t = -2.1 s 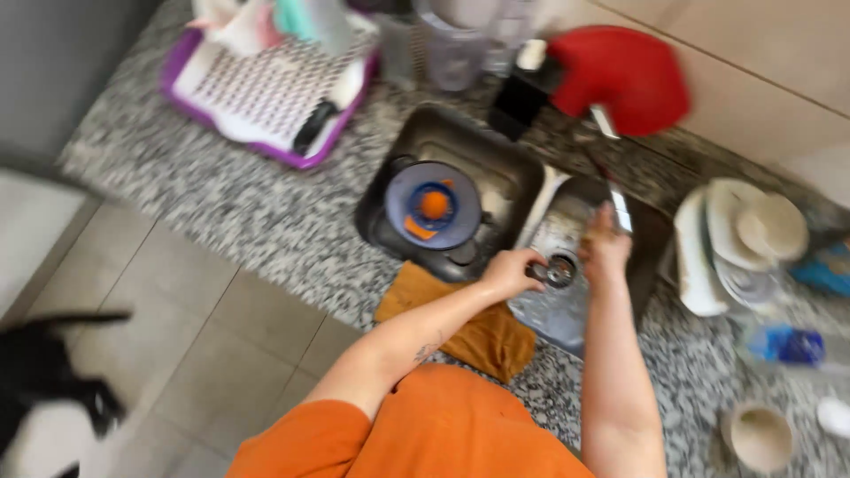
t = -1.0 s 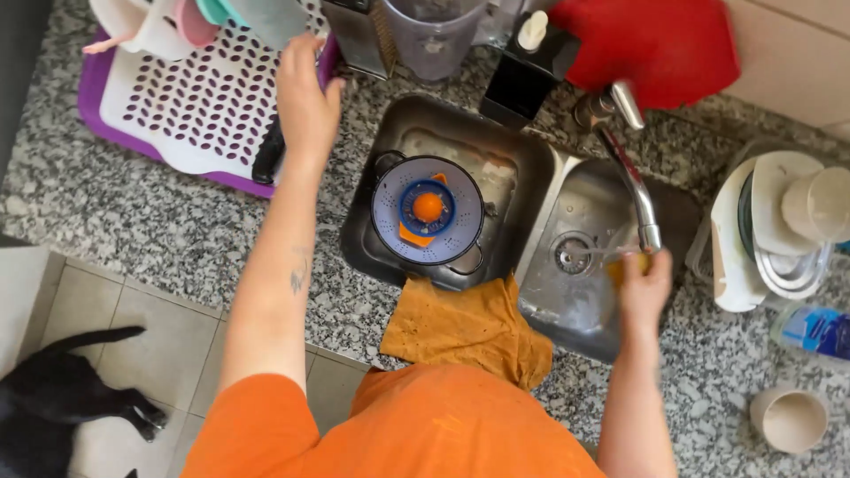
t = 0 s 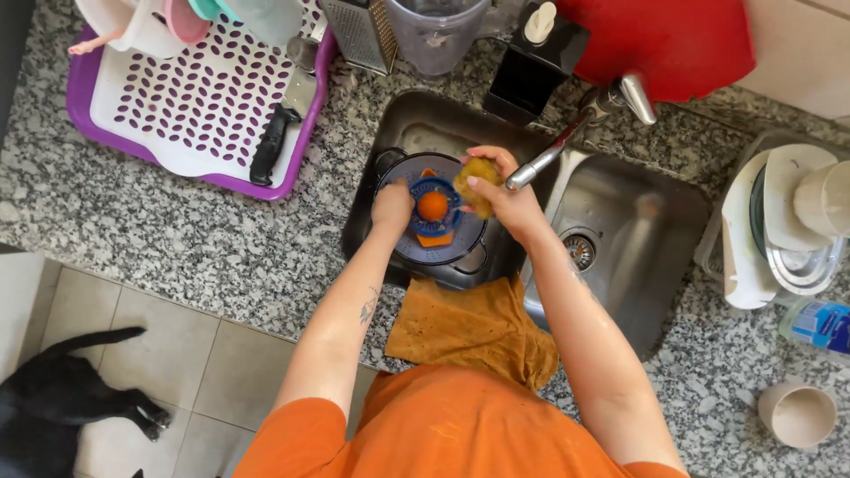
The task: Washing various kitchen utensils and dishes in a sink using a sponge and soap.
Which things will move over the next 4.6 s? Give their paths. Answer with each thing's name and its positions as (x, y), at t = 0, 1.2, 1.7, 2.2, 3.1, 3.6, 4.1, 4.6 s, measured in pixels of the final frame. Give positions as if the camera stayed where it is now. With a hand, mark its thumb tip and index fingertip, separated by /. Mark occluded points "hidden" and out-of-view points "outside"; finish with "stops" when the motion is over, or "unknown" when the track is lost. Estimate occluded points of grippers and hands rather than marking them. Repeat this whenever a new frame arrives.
yellow sponge: (477, 182) hidden (540, 178) (482, 169) (492, 219) (483, 216) (505, 196) (498, 238)
blue juicer strainer ring: (433, 207) (473, 191) (497, 212) (469, 197) (479, 204) (474, 196) (477, 203) (464, 189)
left hand: (405, 193)/(400, 194) (458, 161)/(458, 170) (476, 171)/(507, 179) (468, 166)/(488, 170) (452, 176)/(480, 160) (447, 172)/(471, 154) (450, 175)/(478, 158) (434, 161)/(460, 147)
right hand: (467, 180)/(473, 153) (489, 210)/(504, 188) (530, 183)/(539, 171) (478, 181)/(480, 171) (496, 222)/(493, 217) (482, 221)/(485, 215) (504, 199)/(506, 197) (503, 202)/(498, 203)

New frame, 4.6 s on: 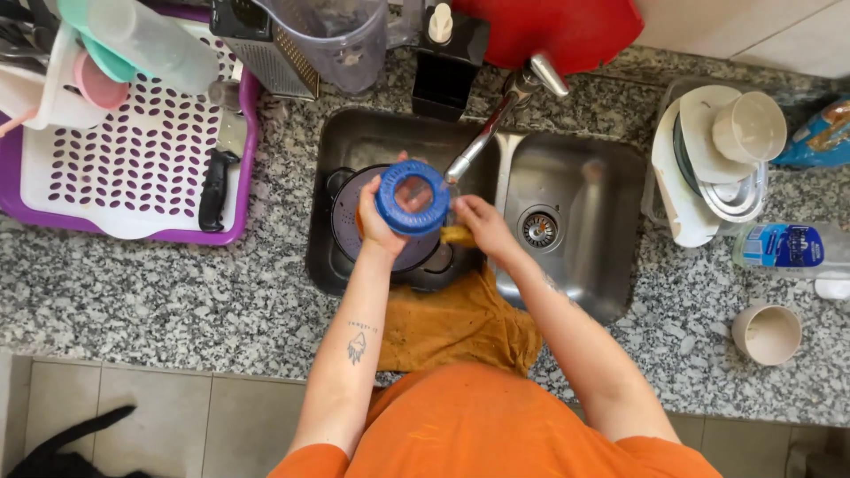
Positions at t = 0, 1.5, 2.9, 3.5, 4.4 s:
yellow sponge: (458, 235) (438, 249) (492, 239) (479, 232) (458, 244)
blue juicer strainer ring: (413, 197) (429, 209) (466, 202) (461, 186) (453, 213)
left hand: (379, 176)/(402, 158) (423, 159)/(426, 137) (431, 184)/(442, 182) (425, 187)/(433, 187) (453, 178)/(454, 170)
right hand: (454, 201)/(450, 203) (431, 215)/(429, 213) (510, 205)/(503, 206) (503, 199)/(495, 202) (472, 205)/(465, 208)

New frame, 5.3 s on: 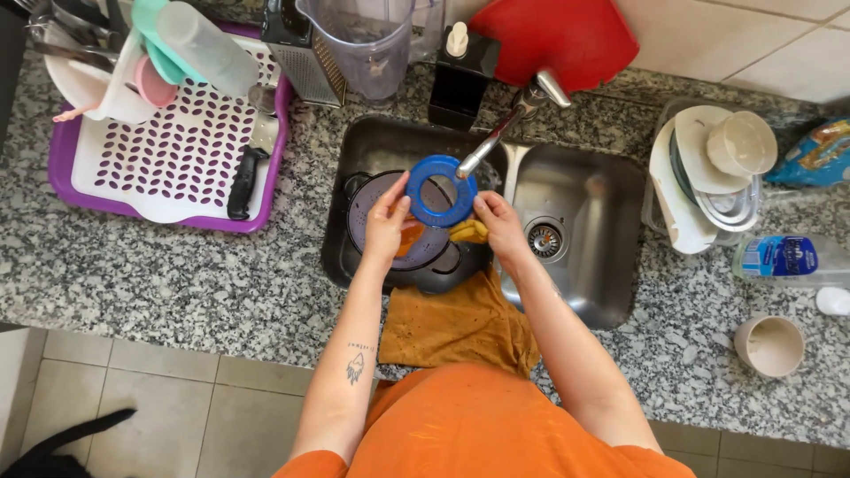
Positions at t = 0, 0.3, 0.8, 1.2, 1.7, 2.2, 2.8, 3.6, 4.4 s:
yellow sponge: (467, 232) (515, 252) (534, 266) (498, 286) (410, 298) (481, 253) (453, 71) (482, 192) (436, 181)
blue juicer strainer ring: (441, 191) (490, 207) (506, 229) (467, 240) (220, 87) (252, 44) (265, 66) stops
left hand: (407, 199)/(403, 175) (434, 240)/(424, 211) (423, 301)/(420, 287) (405, 277)/(409, 267) (225, 120)/(213, 111) (254, 73)/(233, 48) (437, 48)/(456, 19) (361, 178)/(380, 167) (398, 216)/(380, 211)
right hand: (479, 197)/(474, 198) (521, 217)/(517, 218) (533, 225)/(532, 232) (502, 251)/(499, 257) (417, 263)/(413, 258) (486, 250)/(489, 238) (464, 69)/(471, 62) (499, 171)/(489, 165) (425, 180)/(436, 168)

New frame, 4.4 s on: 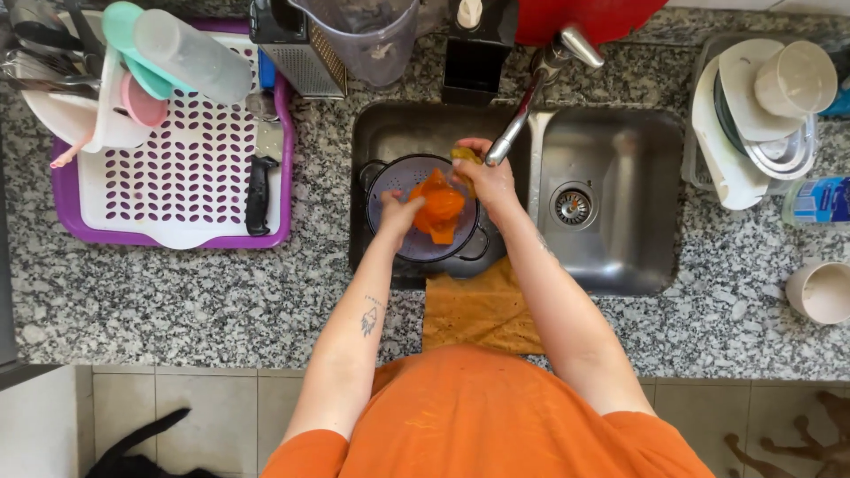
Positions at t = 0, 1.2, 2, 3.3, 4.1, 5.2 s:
yellow sponge: (465, 162) (511, 168) hidden (474, 245) (474, 245) hidden
orange plastic juicer: (437, 207) (468, 184) (464, 170) (462, 199) (470, 175) (413, 172)
left hand: (424, 202)/(403, 198) (449, 141)/(444, 158) (468, 145)/(464, 136) (484, 161)/(489, 165) (472, 134)/(478, 149) (394, 151)/(404, 161)
right hand: (453, 163)/(462, 147) (524, 156)/(520, 141) (469, 163)/(470, 173) (458, 197)/(468, 177) (495, 165)/(480, 170) (495, 198)/(489, 193)

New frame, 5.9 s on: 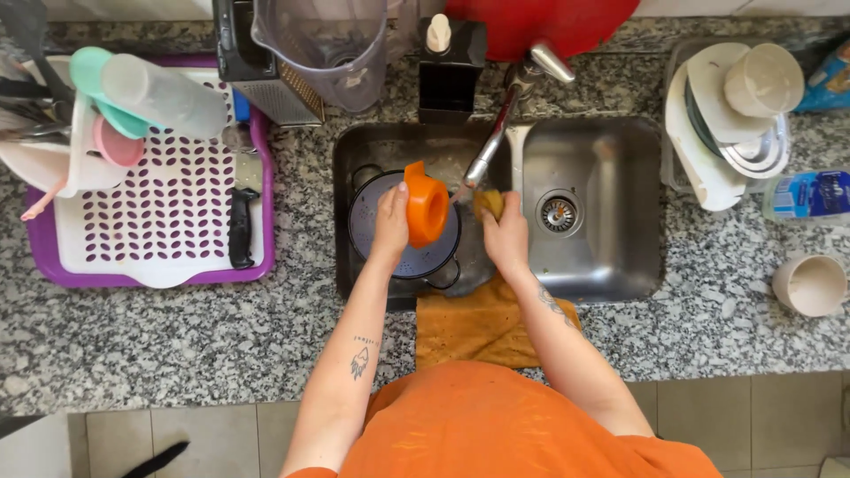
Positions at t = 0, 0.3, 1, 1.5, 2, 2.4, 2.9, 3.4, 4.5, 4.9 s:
yellow sponge: (489, 204) (451, 191) (474, 265) (474, 265) hidden hidden hidden hidden hidden hidden
orange plastic juicer: (424, 206) (450, 224) (386, 206) (388, 228) (448, 254) (453, 243) (443, 233) (444, 238) (430, 227) (439, 224)
steel wool scourer: hidden hidden hidden (467, 205) (455, 211) (456, 196) (452, 190) (434, 187) (461, 194) (452, 180)
left hand: (401, 185)/(413, 185) (437, 200)/(445, 209) (368, 196)/(377, 197) (365, 204)/(378, 201) (423, 212)/(443, 227) (431, 201)/(446, 215) (427, 187)/(443, 203) (429, 192)/(442, 204) (404, 187)/(415, 205) (413, 181)/(422, 202)
right hand: (479, 212)/(494, 201) (455, 185)/(463, 181) (475, 214)/(480, 216) (465, 211)/(472, 198) (456, 213)/(457, 200) (461, 203)/(462, 190) (456, 191)/(458, 181) (442, 193)/(442, 181) (459, 204)/(462, 193) (448, 191)/(462, 181)

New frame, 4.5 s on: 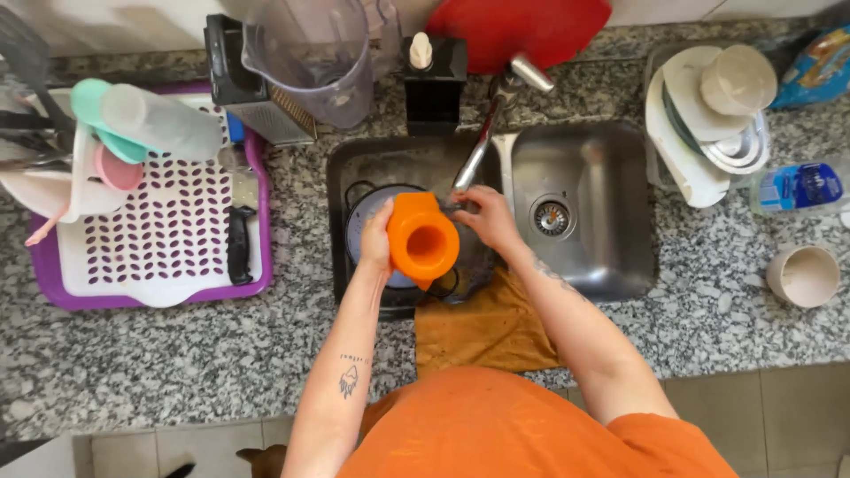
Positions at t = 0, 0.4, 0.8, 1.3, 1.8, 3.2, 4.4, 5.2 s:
orange plastic juicer: (422, 239) (431, 236) (425, 232) (435, 245) (434, 249) (432, 226) (439, 247) (432, 227)
steel wool scourer: (452, 206) (441, 193) (447, 197) (432, 198) (439, 207) (437, 209) (428, 212) (442, 228)
left hand: (395, 202)/(407, 218) (404, 196)/(414, 215) (404, 194)/(414, 221) (418, 200)/(428, 223) (415, 203)/(425, 222) (413, 185)/(427, 197) (414, 204)/(424, 210) (410, 192)/(420, 201)
right hand: (450, 216)/(453, 205) (439, 203)/(451, 193) (459, 193)/(462, 181) (440, 203)/(441, 197) (444, 207)/(446, 203) (436, 201)/(439, 199) (435, 205)/(433, 196) (448, 229)/(448, 229)

